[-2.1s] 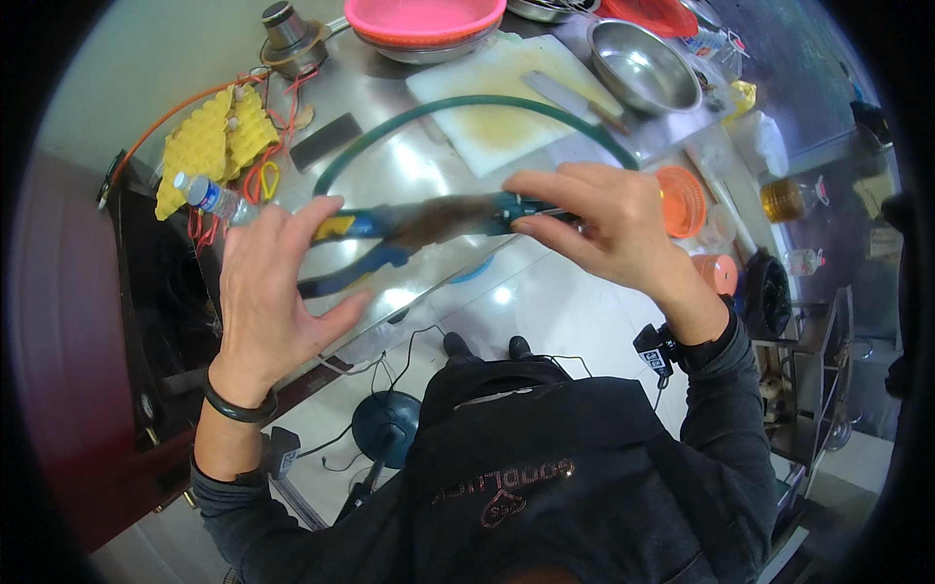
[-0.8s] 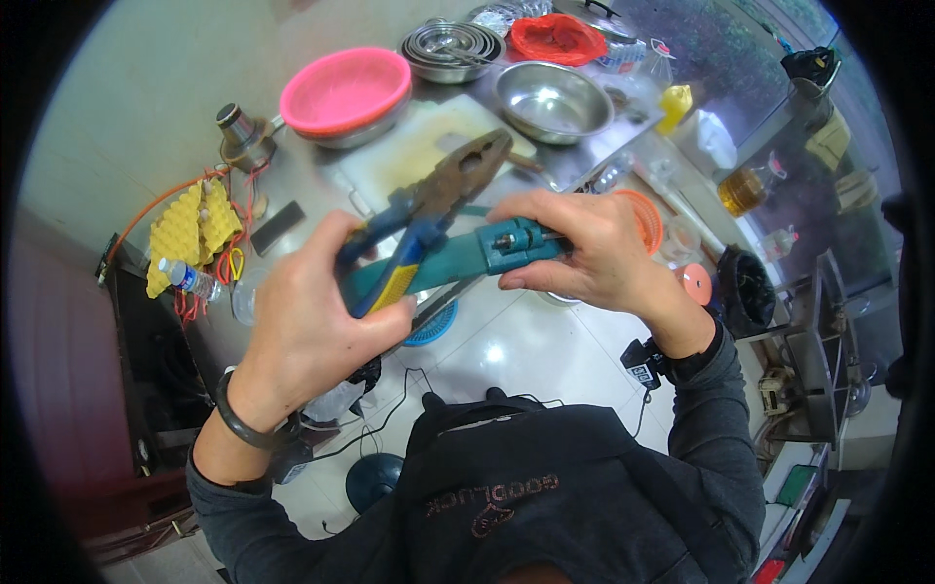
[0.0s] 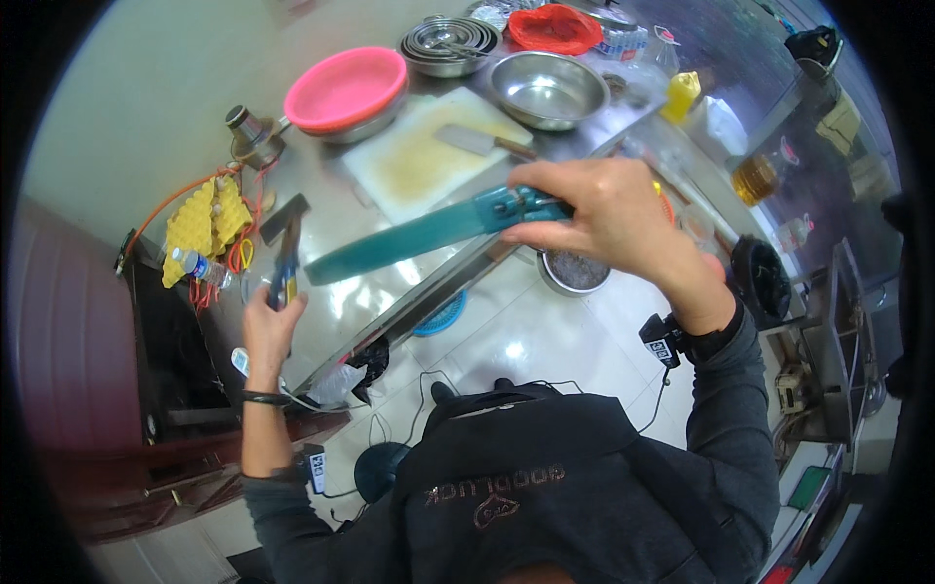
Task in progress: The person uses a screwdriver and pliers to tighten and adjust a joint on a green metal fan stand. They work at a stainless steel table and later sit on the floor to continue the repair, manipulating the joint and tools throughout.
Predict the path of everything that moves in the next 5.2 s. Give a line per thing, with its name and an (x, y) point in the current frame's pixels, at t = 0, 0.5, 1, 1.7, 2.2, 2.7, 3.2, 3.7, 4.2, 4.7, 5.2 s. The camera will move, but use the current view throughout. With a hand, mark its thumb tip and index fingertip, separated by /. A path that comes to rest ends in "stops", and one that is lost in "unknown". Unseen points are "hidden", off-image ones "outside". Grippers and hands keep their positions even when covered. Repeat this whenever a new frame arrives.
green fan guard ring: (475, 218) (401, 263) (395, 288) (365, 319) (385, 314) (380, 307) (459, 345) (518, 319) (408, 289) (354, 247) (368, 256)
pliers with blue and yellow handles: (286, 263) (313, 306) (313, 306) (313, 306) (313, 306) (313, 306) (313, 306) (313, 306) (313, 306) (313, 306) (324, 318)
yellow-handled screwdriver: (555, 206) (465, 247) (447, 273) (382, 314) (432, 313) (433, 304) (562, 326) (581, 312) (449, 265) (384, 230) (404, 222)
left hand: (301, 299)/(283, 295) (279, 284)/(261, 270) (391, 315)/(372, 270) (361, 341)/(340, 282) (375, 342)/(355, 281) (372, 334)/(354, 276) (447, 376)/(443, 302) (507, 348)/(490, 297) (410, 308)/(391, 278) (354, 258)/(341, 230) (336, 333)/(314, 325)
right hand: (513, 238)/(520, 182) (435, 280)/(434, 210) (452, 273)/(381, 245) (464, 310)/(373, 278) (465, 323)/(452, 299) (453, 318)/(446, 291) (573, 362)/(571, 319) (594, 331)/(591, 301) (460, 280)/(451, 258) (380, 239)/(392, 236) (403, 230)/(416, 221)

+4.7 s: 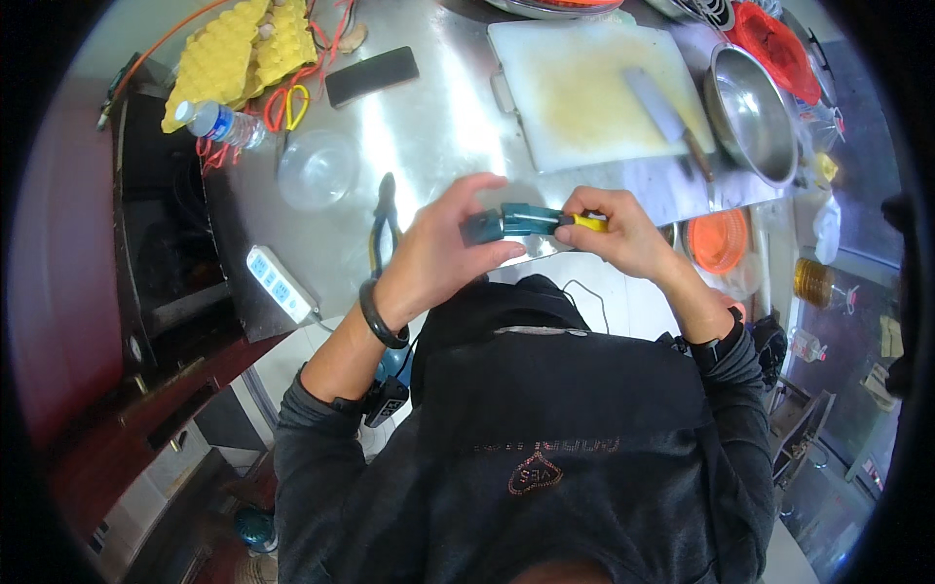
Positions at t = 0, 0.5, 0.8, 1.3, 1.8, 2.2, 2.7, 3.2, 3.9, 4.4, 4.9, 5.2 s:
green fan guard ring: (511, 222) (506, 215) (518, 213) (524, 218) (523, 221) (520, 224) (519, 224) (519, 230) (517, 241) (522, 234) (521, 238) (512, 247)
pliers with blue and yellow handles: (384, 220) (385, 226) (384, 222) (427, 250) (439, 236) (437, 243) (432, 240) (427, 245) (428, 258) (433, 266) stops
yellow-handled screwdriver: (564, 220) (577, 201) (584, 202) (588, 209) (579, 215) (572, 218) (569, 218) (567, 224) (562, 233) (564, 225) (567, 228) (554, 228)
left hand: (510, 247)/(500, 183) (399, 256)/(371, 233) (384, 246)/(368, 213) (384, 293)/(406, 224) (390, 261)/(425, 203) (380, 268)/(427, 211) (375, 280)/(435, 208) (369, 285)/(431, 214) (367, 283)/(429, 227) (381, 289)/(434, 235) (387, 295)/(440, 239) (390, 297)/(433, 238)
right hand: (557, 236)/(569, 233) (574, 215)/(591, 209) (579, 216)/(594, 213) (582, 223)/(597, 223) (575, 229)/(590, 229) (568, 231)/(582, 232) (564, 230)/(581, 232) (564, 236)/(582, 236) (563, 245)/(579, 243) (568, 235)/(585, 232) (570, 240)/(584, 224) (559, 242)/(570, 227)

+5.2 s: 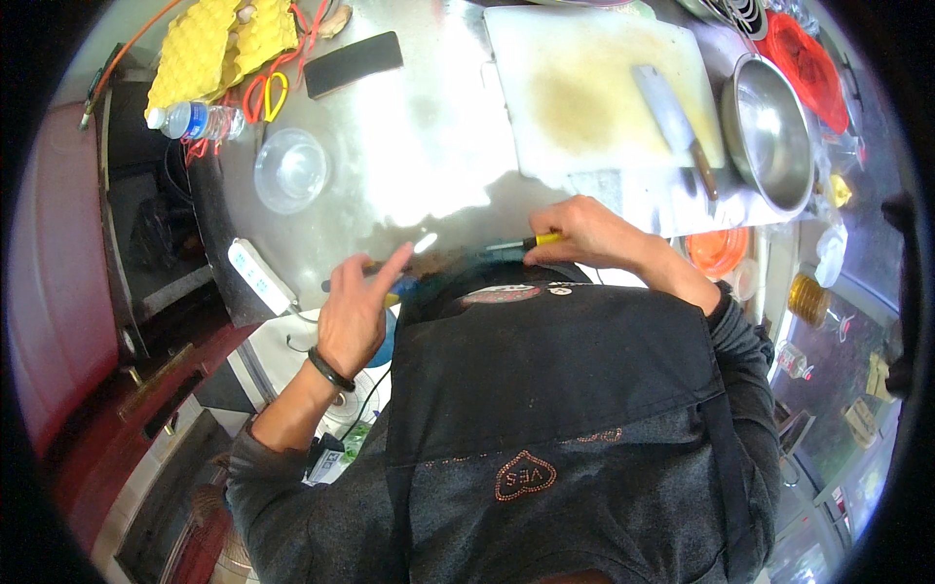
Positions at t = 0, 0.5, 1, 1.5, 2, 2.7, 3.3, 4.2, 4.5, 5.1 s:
green fan guard ring: (485, 258) (479, 246) (475, 242) (441, 123) (475, 211) (426, 169) (441, 171) (414, 185) (412, 190) (403, 194)
pliers with blue and yellow handles: (402, 274) (413, 252) (419, 228) (315, 108) (278, 59) outside (294, 221) (291, 248) (290, 243) (299, 247)
yellow-handled screwdriver: (530, 242) (527, 227) (521, 223) (548, 103) (654, 193) (585, 156) (562, 154) (512, 164) hidden hidden
left hand: (362, 300)/(404, 246) (409, 288)/(405, 234) (434, 270)/(413, 222) (363, 208)/(338, 128) (363, 331)/(376, 43) (320, 248)/outside (270, 292)/(256, 196) (250, 313)/(233, 219) (250, 310)/(229, 217) (251, 295)/(249, 212)
right hand: (534, 257)/(547, 242) (530, 241)/(546, 227) (517, 235)/(535, 217) (529, 152)/(532, 103) (597, 267)/(602, 159) (521, 209)/(417, 119) (495, 196)/(447, 123) (474, 209)/(424, 137) (467, 215)/(418, 139) (443, 223)/(414, 156)

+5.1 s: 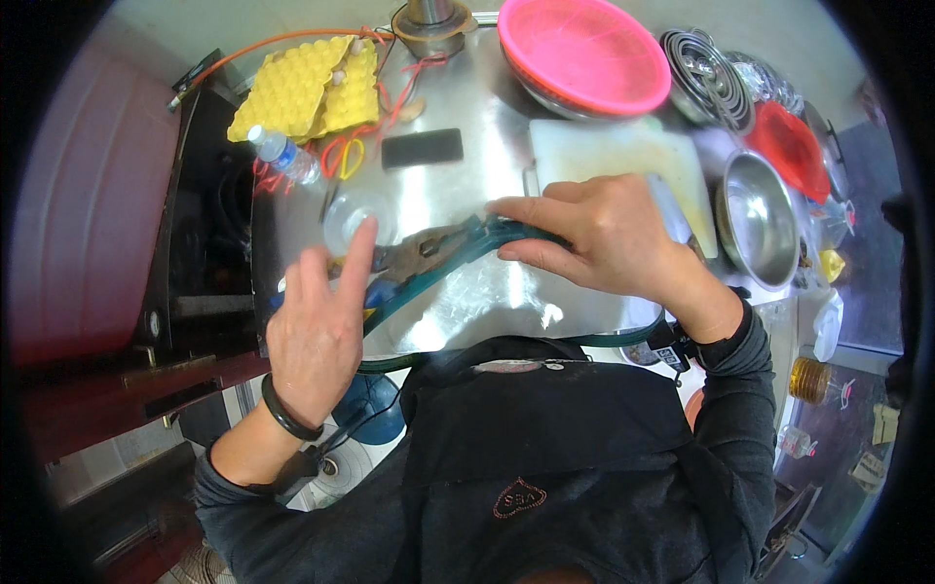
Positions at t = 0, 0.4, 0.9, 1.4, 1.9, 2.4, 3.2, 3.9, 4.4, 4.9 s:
green fan guard ring: (491, 232) (483, 262) (493, 249) (498, 249) (500, 290) (485, 312) (500, 312) (495, 288) (491, 291) (489, 279)
pliers with blue and yellow handles: (392, 264) (390, 293) (372, 280) (417, 279) (425, 290) (389, 302) (416, 300) (419, 268) (413, 272) (447, 254)
yellow-handled screwdriver: hidden hidden (552, 239) (545, 253) (537, 270) (526, 294) (533, 298) (568, 266) (569, 278) (562, 263)
left hand: (333, 295)/(363, 224) (332, 321)/(374, 249) (381, 332)/(366, 268) (400, 314)/(395, 264) (424, 333)/(408, 277) (435, 364)/(416, 295) (450, 359)/(438, 292) (449, 334)/(439, 268) (440, 337)/(432, 271) (447, 321)/(440, 261)
right hand: (514, 256)/(502, 209) (513, 283)/(501, 237) (528, 268)/(511, 222) (515, 288)/(486, 209) (510, 284)/(483, 233) (536, 294)/(566, 273) (567, 305)/(573, 290) (570, 282)/(564, 249) (575, 294)/(550, 273) (562, 283)/(550, 257)

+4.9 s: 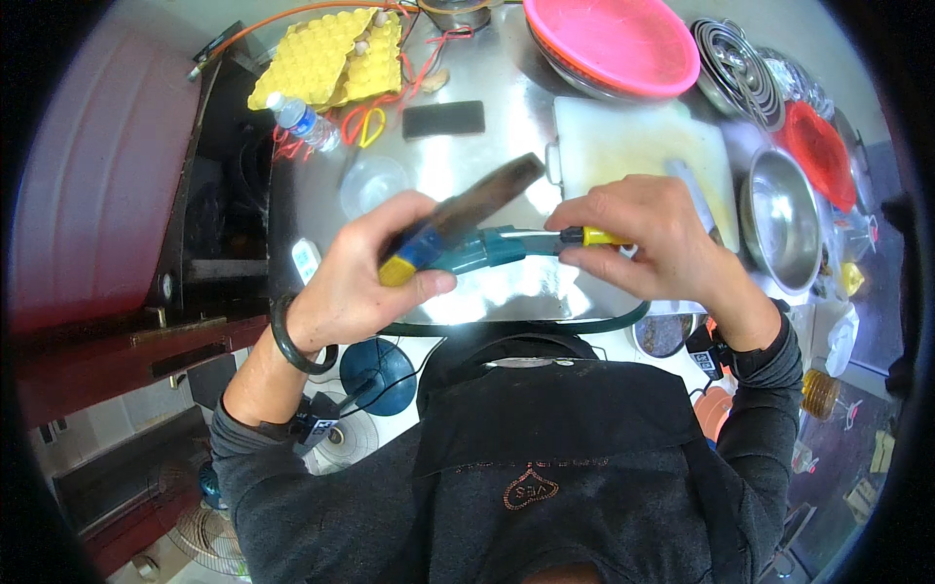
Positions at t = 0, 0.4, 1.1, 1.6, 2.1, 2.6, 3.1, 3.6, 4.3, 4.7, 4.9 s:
green fan guard ring: (497, 247) (493, 248) (489, 240) (487, 248) (488, 256) (483, 263) (482, 270) (482, 272) (485, 279) stops
pliers with blue and yellow handles: (456, 219) (462, 213) (396, 224) (400, 278) (403, 286) (403, 291) (393, 287) (398, 293) (388, 306) stops
yellow-handled screwdriver: (573, 235) (566, 234) (565, 231) (556, 236) (555, 244) (551, 248) (550, 255) (548, 256) stops
left hand: (451, 287)/(448, 226) (458, 289)/(458, 226) (384, 274)/(380, 210) (359, 323)/(371, 258) (368, 317)/(380, 272) (348, 321)/(375, 265) (343, 309)/(367, 254) (354, 305)/(371, 274) (363, 319)/(376, 283) (362, 315)/(377, 280) (360, 312)/(377, 280)
right hand: (573, 256)/(561, 227) (559, 266)/(525, 220) (560, 256)/(525, 219) (552, 258)/(517, 225) (552, 268)/(520, 237) (548, 272)/(516, 240) (544, 273)/(512, 250) (548, 276)/(516, 250) (551, 266)/(560, 252) (546, 270)/(550, 262) (545, 270)/(544, 258)

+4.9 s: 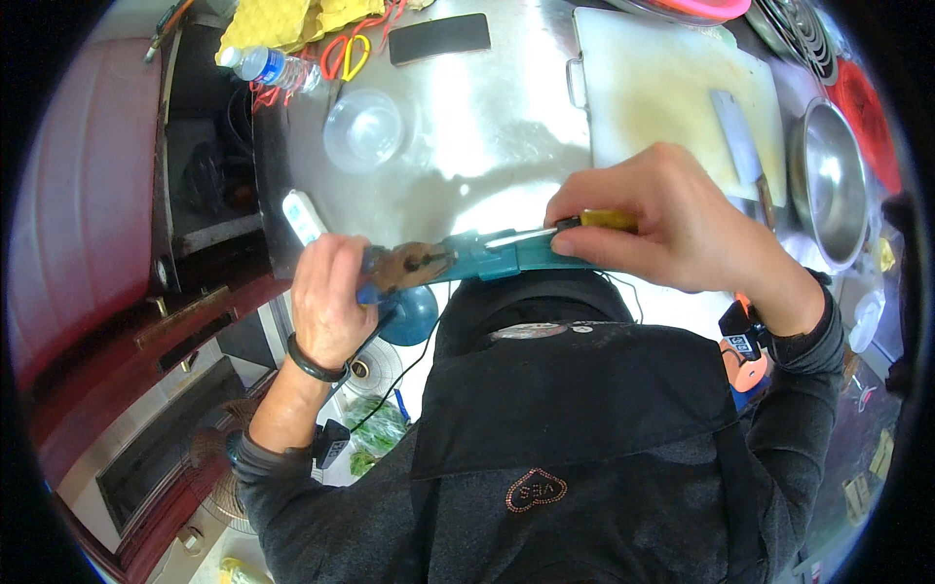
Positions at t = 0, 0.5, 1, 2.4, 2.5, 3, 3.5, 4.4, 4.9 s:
green fan guard ring: (494, 255) (495, 242) (526, 235) (543, 230) (542, 232) (523, 214) (522, 209) (530, 199) (536, 228)
pliers with blue and yellow handles: (384, 272) (392, 262) (417, 244) (432, 233) (430, 233) (403, 224) (404, 221) (396, 221) (414, 232)
yellow-handled screwdriver: (565, 225) (573, 220) (603, 220) (624, 227) (620, 232) (596, 201) (599, 197) (608, 190) (610, 219)
left hand: (352, 281)/(364, 246) (346, 274)/(359, 239) (364, 254)/(381, 224) (374, 240)/(396, 212) (372, 239)/(395, 211) (355, 236)/(376, 205) (356, 238)/(380, 200) (358, 239)/(379, 197) (361, 244)/(389, 207)
right hand: (570, 244)/(569, 226) (575, 227)/(582, 201) (599, 207)/(628, 249) (621, 199)/(631, 243) (613, 215)/(646, 268) (592, 193)/(621, 218) (598, 207)/(630, 202) (603, 193)/(625, 182) (611, 224)/(652, 237)

